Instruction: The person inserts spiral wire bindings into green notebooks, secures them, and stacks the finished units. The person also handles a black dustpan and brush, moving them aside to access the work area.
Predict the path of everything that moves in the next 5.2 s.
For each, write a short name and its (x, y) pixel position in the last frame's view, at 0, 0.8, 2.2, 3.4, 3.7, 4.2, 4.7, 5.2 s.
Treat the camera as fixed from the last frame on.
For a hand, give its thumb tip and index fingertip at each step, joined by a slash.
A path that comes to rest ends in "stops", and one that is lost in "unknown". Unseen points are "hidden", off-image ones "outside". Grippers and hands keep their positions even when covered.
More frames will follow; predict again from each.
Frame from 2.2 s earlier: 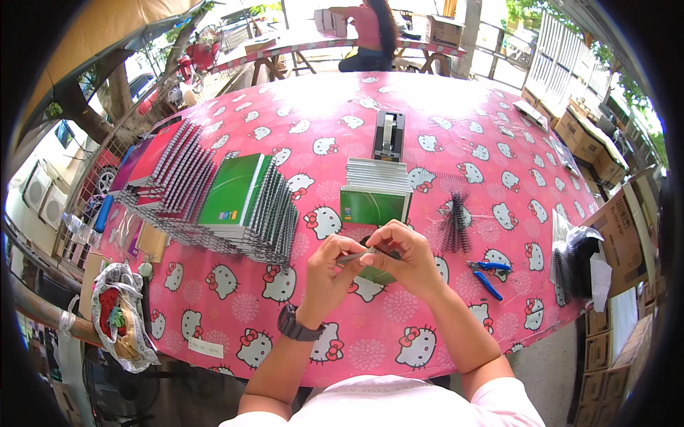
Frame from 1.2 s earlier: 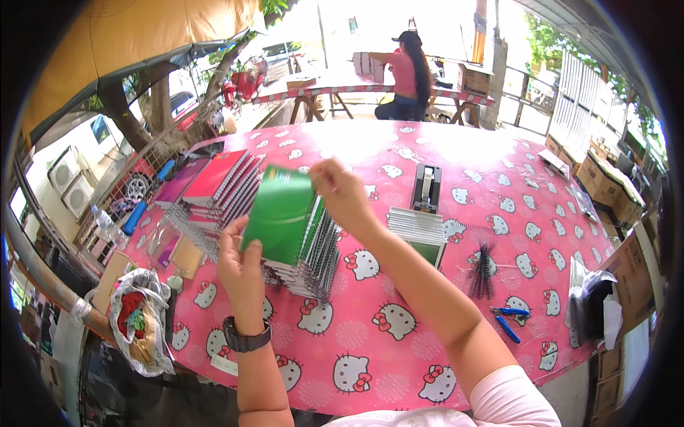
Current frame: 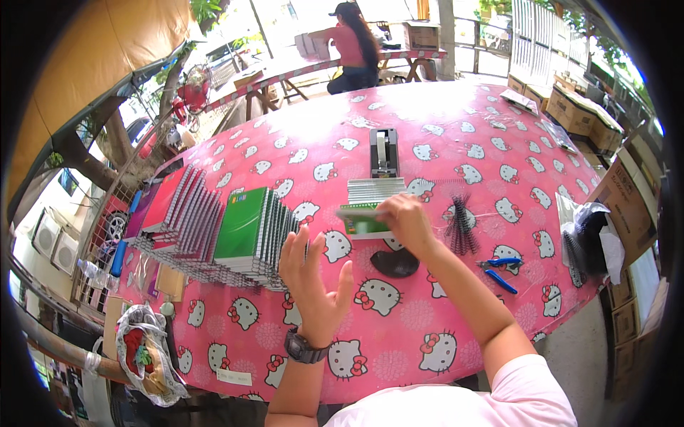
green notebook: (364, 221) (388, 263) (371, 285) (333, 290) (334, 292) (360, 298) (349, 287) (366, 289)
black curved pad: (394, 263) (394, 263) (394, 263) (394, 263) (404, 259) (397, 282) (385, 277) (396, 279)
black spiral wire coil: hidden hidden (440, 277) (433, 294) (437, 298) (421, 298) (416, 292) (421, 300)
left hand: (344, 263)/(320, 238) (359, 275)/(371, 256) (387, 289)/(388, 276) (406, 296)/(402, 288) (405, 298)/(397, 290) (395, 302)/(385, 287) (380, 287)/(341, 249) (382, 287)/(364, 265)
right hand: (379, 222)/(379, 213) (386, 264)/(390, 241) (426, 281)/(423, 271) (417, 296)/(409, 260) (422, 276)/(414, 244) (431, 282)/(409, 278) (419, 277)/(401, 275) (422, 280)/(407, 279)

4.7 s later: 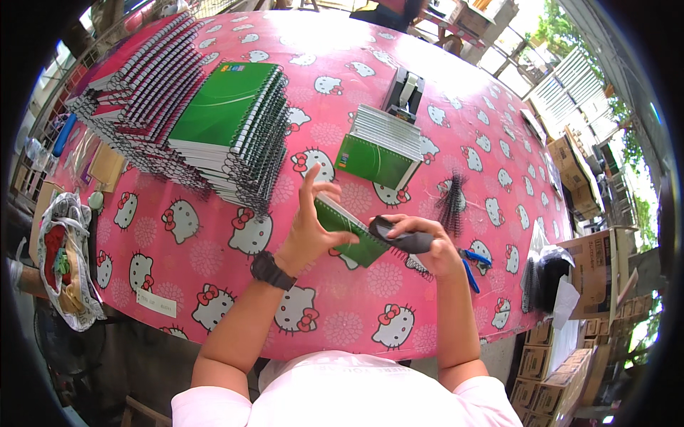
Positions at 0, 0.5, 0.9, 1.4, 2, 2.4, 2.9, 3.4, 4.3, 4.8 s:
green notebook: (348, 231) (360, 238) (364, 241) (370, 245) (373, 240) (380, 242) (375, 245) (223, 93) (224, 99) (224, 99)
green notebook: (374, 162) (374, 162) (374, 162) (374, 162) (374, 162) (374, 162) (374, 162) (374, 162) (373, 153) (328, 193)
black curved pad: (402, 235) (397, 237) (401, 231) (376, 220) (393, 229) (404, 234) (417, 241) stops
black spiral wire coil: (400, 256) (399, 265) (389, 252) (378, 239) (381, 219) (385, 219) hidden hidden hidden hidden
left hand: (358, 235)/(331, 175) (360, 236)/(347, 203) (357, 238)/(345, 216) (357, 237)/(345, 217) (365, 219)/(357, 202) (364, 212)/(361, 205) (357, 211)/(351, 204) (142, 84)/(132, 61) (255, 159)/(237, 128) (322, 200)/(311, 172)
right hand: (420, 244)/(392, 232) (417, 248)/(388, 237) (408, 239)/(390, 227) (388, 232)/(374, 218) (370, 231)/(378, 200) (379, 219)/(382, 199) (369, 213)/(371, 205) (384, 194)/(392, 156) (388, 154)/(392, 144) (364, 185)/(363, 182)

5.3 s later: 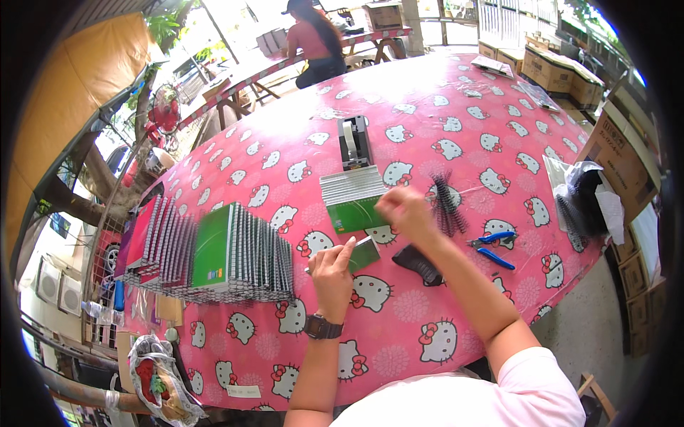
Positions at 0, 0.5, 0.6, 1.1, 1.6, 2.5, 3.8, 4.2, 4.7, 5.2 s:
green notebook: (354, 256) (356, 258) (356, 259) (370, 310) (381, 341) (383, 337) (378, 341) stops
black curved pad: (418, 264) (418, 264) (418, 264) (418, 264) (418, 264) (418, 264) (418, 264) (412, 273) (405, 283) (417, 322)
black spiral wire coil: hidden hidden (444, 203) (419, 267) (418, 303) (438, 323) (439, 330) (451, 345) (438, 344) (436, 345)
left hand: (346, 257)/(355, 239) (355, 260)/(362, 243) (357, 259)/(362, 244) (375, 308)/(379, 295) (397, 338)/(402, 327) (401, 335)/(403, 325) (411, 339)/(407, 331) (420, 344)/(412, 338) (400, 345)/(389, 336) (394, 347)/(385, 325)
right hand: (383, 205)/(387, 203) (446, 191)/(448, 182) (441, 189)/(440, 177) (412, 266)/(405, 249) (416, 298)/(411, 282) (429, 321)/(420, 321) (428, 320)/(413, 306) (421, 295)/(401, 254) (400, 311)/(399, 278) (414, 336)/(411, 317)

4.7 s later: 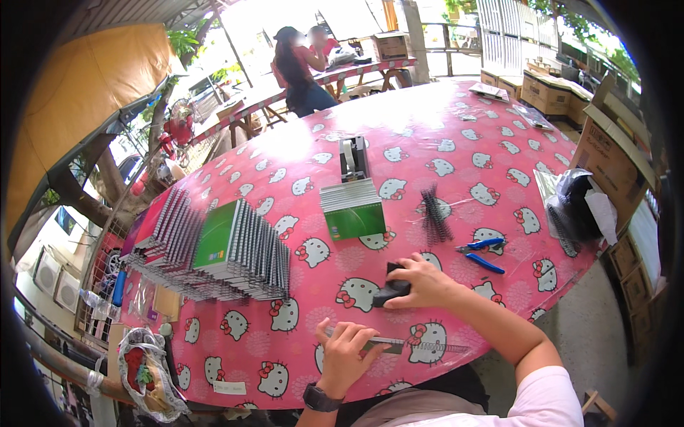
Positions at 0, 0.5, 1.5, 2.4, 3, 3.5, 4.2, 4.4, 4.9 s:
green notebook: (363, 341) (365, 342) (365, 339) (372, 333) (356, 314) (334, 325) (182, 265) (206, 244) (212, 233)
black curved pad: (392, 287) (403, 322) (378, 314) (376, 271) (304, 282) stops
black spiral wire coil: (425, 345) (423, 345) (374, 336) (378, 321) (359, 291) hidden hidden hidden hidden
left hand: (387, 346)/(376, 336) (381, 349)/(371, 323) (345, 342)/(336, 330) (346, 324)/(345, 313) (345, 294)/(342, 287) (341, 303)/(336, 300) (206, 265)/(196, 249) (204, 244)/(196, 241) (188, 243)/(201, 230)
right hand: (387, 313)/(387, 284) (401, 336)/(399, 320) (378, 330)/(374, 315) (369, 287)/(372, 256) (355, 293)/(352, 282) (340, 307)/(347, 293) (224, 186)/(228, 182) (238, 193)/(249, 189) (244, 184)/(240, 192)

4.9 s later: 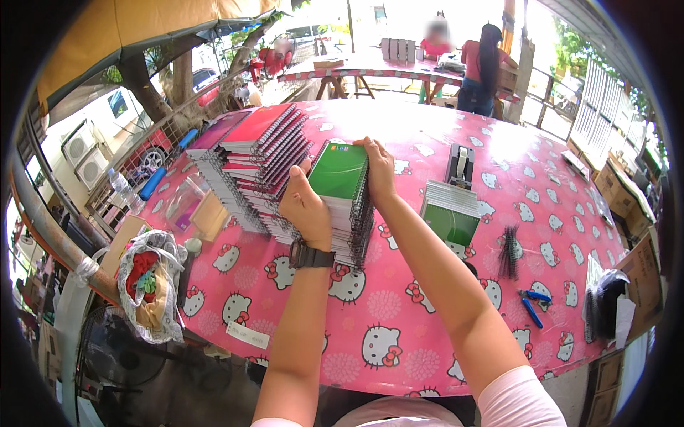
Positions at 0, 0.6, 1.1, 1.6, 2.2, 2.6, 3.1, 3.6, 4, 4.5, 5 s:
green notebook: (450, 224) (450, 224) (450, 224) (450, 224) (450, 224) (450, 224) (450, 224) (450, 224) (450, 224) (448, 218) (434, 290)
left hand: (290, 167)/(303, 161) (274, 216)/(288, 199) (276, 202)/(301, 195) (270, 187)/(303, 202) (281, 170)/(298, 162) (287, 210)/(302, 207) (281, 213)/(303, 219) (286, 210)/(312, 221) (278, 235)/(293, 219) (374, 275)/(371, 257) (415, 282)/(425, 262)
right hand: (365, 137)/(353, 143) (422, 185)/(413, 178) (392, 162)/(368, 165) (377, 145)/(364, 168) (367, 135)/(352, 145) (381, 168)/(363, 184) (375, 163)/(365, 186) (378, 158)/(357, 174) (408, 171)/(407, 171) (457, 214)/(457, 206) (432, 290)/(437, 278)

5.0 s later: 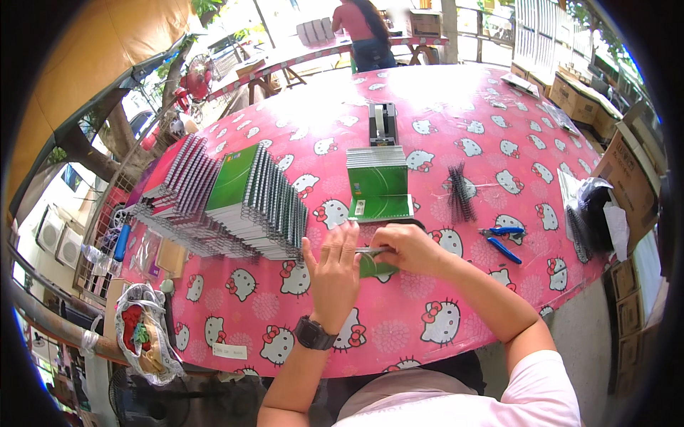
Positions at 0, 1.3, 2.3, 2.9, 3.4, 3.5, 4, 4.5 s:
green notebook: (370, 262) (378, 283) (373, 268) (381, 268) (380, 262) (385, 264) (379, 253) (381, 255)
green notebook cover: (382, 207) (382, 207) (389, 218) (388, 225) (383, 190) stops
black spiral wire coil: hidden hidden hidden hidden hidden hidden (472, 192) (421, 213)
left hand: (354, 258)/(356, 235) (356, 290)/(372, 273) (372, 264)/(372, 254) (378, 264)/(378, 254) (379, 261)/(380, 251) (383, 261)/(384, 254) (373, 251)/(384, 237) (376, 257)/(389, 241)
right hand: (378, 260)/(378, 247) (448, 184)/(462, 171) (401, 220)/(409, 198) (401, 231)/(407, 209) (418, 188)/(424, 169) (449, 191)/(459, 175) (475, 185)/(477, 178) (417, 215)/(414, 192)

